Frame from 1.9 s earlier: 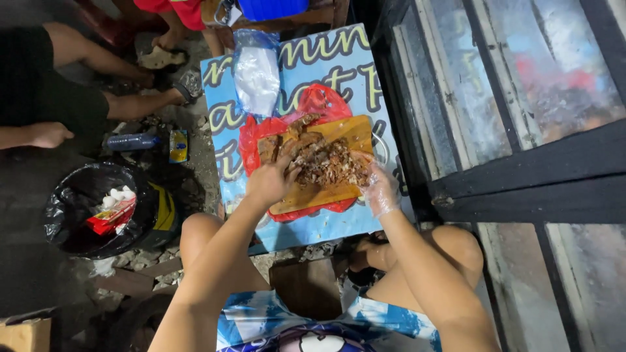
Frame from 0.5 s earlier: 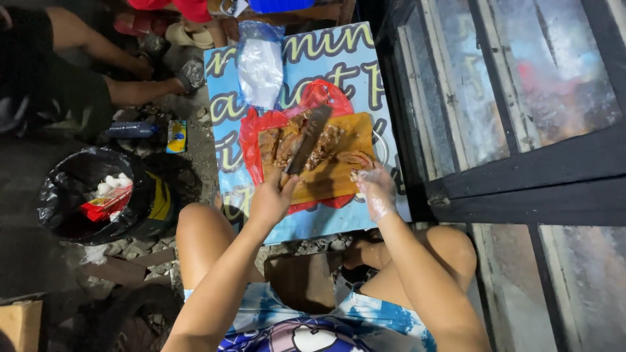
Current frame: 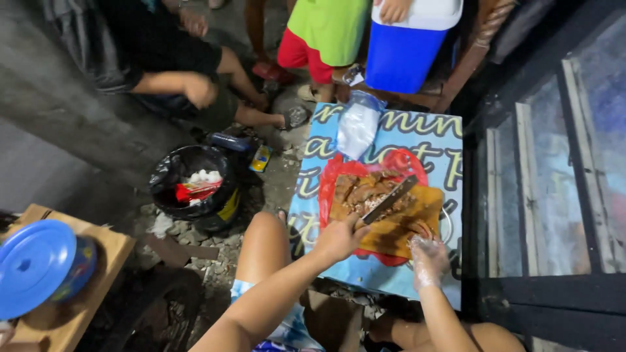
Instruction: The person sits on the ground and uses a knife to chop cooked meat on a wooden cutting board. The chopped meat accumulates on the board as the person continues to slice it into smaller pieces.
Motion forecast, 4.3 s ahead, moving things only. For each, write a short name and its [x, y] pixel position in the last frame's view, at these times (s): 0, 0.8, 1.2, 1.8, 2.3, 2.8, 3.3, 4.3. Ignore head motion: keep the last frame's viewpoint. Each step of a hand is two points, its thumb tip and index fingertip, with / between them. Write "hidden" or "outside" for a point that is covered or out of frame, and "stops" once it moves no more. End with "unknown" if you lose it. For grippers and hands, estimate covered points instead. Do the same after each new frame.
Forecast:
long kitchen knife: [386, 202] [402, 183] [392, 205] [390, 209] [378, 197] [381, 194] [406, 191] [427, 198]
left hand: [370, 229]/[361, 223] [385, 214]/[380, 202] [386, 220]/[377, 215] [385, 228]/[376, 225] [362, 221]/[354, 222] [364, 215]/[356, 217] [386, 223]/[380, 215] [410, 223]/[400, 215]
right hand: [408, 239]/[432, 235] [410, 236]/[427, 237] [411, 235]/[428, 235] [421, 241]/[435, 242] [429, 246]/[432, 246] [423, 250]/[422, 234] [425, 238]/[428, 240] [429, 242]/[433, 248]

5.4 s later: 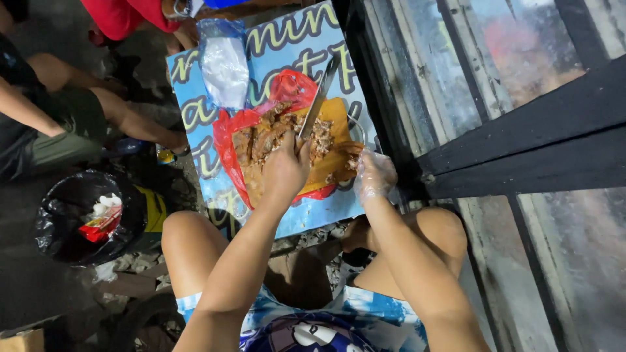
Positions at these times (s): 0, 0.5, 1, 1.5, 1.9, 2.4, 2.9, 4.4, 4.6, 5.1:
long kitchen knife: [318, 100] [317, 119] [326, 121] [326, 123] [329, 96] [311, 123] [301, 156] [320, 129] [327, 140] [326, 130]
piece of cooked meat: [349, 154] [347, 152] [346, 153] [348, 151] [347, 152] [359, 141] [360, 146] [333, 163] stops
left hand: [312, 146]/[302, 149] [312, 151]/[303, 152] [320, 155]/[310, 158] [321, 152]/[311, 154] [325, 150]/[316, 151] [307, 167]/[295, 165] [294, 191]/[284, 193] [319, 174]/[310, 168] [320, 173]/[310, 173] [322, 170]/[311, 167]
right hand: [359, 152]/[360, 157] [358, 153]/[358, 158] [358, 153]/[358, 156] [359, 153]/[358, 157] [357, 152]/[357, 157] [374, 146]/[373, 150] [373, 148]/[373, 153] [335, 167]/[341, 165] stops

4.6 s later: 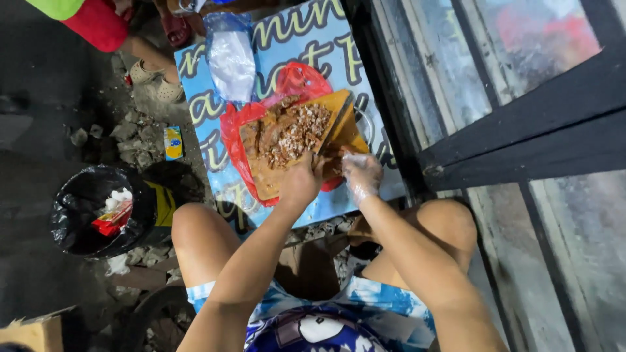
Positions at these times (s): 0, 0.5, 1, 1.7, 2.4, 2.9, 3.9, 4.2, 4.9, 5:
long kitchen knife: [333, 128] [331, 118] [329, 109] [334, 123] [326, 105] [326, 110] [331, 121] [329, 100] [304, 143] [314, 142]
left hand: [325, 162]/[315, 162] [328, 159]/[317, 156] [324, 157]/[315, 149] [326, 158]/[316, 157] [316, 151]/[307, 150] [318, 150]/[308, 146] [321, 153]/[312, 154] [321, 146]/[310, 144] [300, 180]/[289, 180] [305, 176]/[294, 177]

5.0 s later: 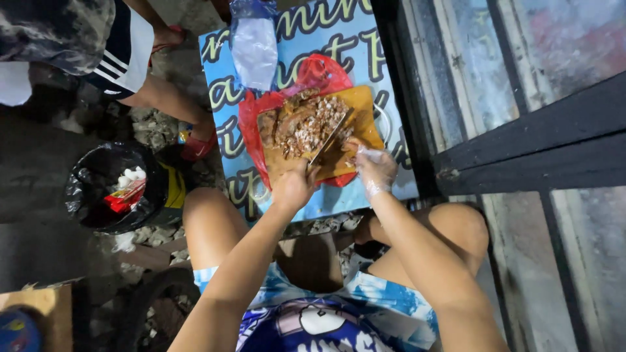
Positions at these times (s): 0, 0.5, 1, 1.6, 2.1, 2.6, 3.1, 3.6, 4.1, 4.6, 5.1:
long kitchen knife: [331, 138] [332, 129] [338, 121] [338, 104] [348, 104] [351, 113] [353, 127] [346, 127] [336, 115] [349, 124] [349, 122]
left hand: [319, 171]/[307, 171] [321, 163]/[311, 156] [322, 157]/[313, 149] [328, 152]/[317, 152] [338, 148]/[328, 146] [339, 152]/[330, 149] [331, 154]/[322, 153] [330, 159]/[323, 163] [330, 160]/[321, 157] [339, 159]/[329, 159] [339, 152]/[328, 152]

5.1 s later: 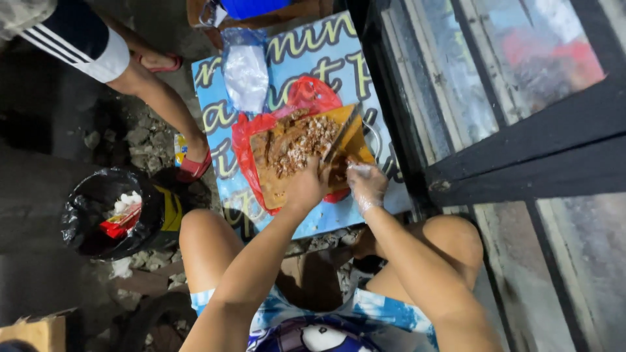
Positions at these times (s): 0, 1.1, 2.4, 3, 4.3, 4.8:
long kitchen knife: [340, 136] [339, 129] [337, 130] hidden [349, 133] [348, 116]
left hand: [332, 166]/[321, 166] [335, 164]/[324, 157] [330, 166]/[319, 163] [327, 174]/[323, 168] [341, 166]/[331, 161] [339, 160]/[329, 154]
right hand: [340, 165]/[348, 165] [342, 169]/[349, 167] [341, 167]/[350, 167] [349, 161]/[357, 165] [361, 161]/[358, 163] [343, 167]/[348, 166]

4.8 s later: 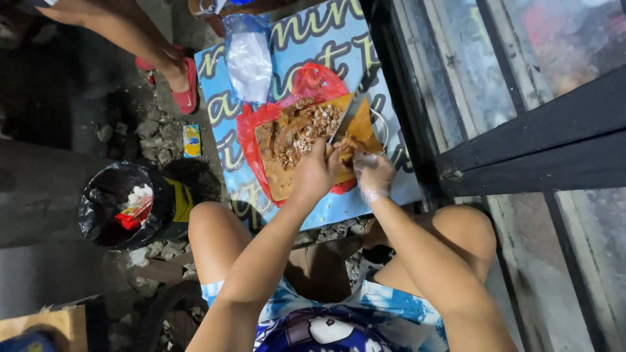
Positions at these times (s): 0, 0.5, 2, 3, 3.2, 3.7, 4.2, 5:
long kitchen knife: [352, 108] [345, 103] [350, 126] [354, 132] [358, 114] [335, 108] [343, 127] [339, 104]
left hand: [344, 153]/[334, 147] [337, 153]/[328, 150] [339, 158]/[329, 156] [338, 162]/[327, 157] [337, 156]/[328, 149] [336, 158]/[328, 158] [336, 159]/[326, 161] [339, 153]/[328, 152]

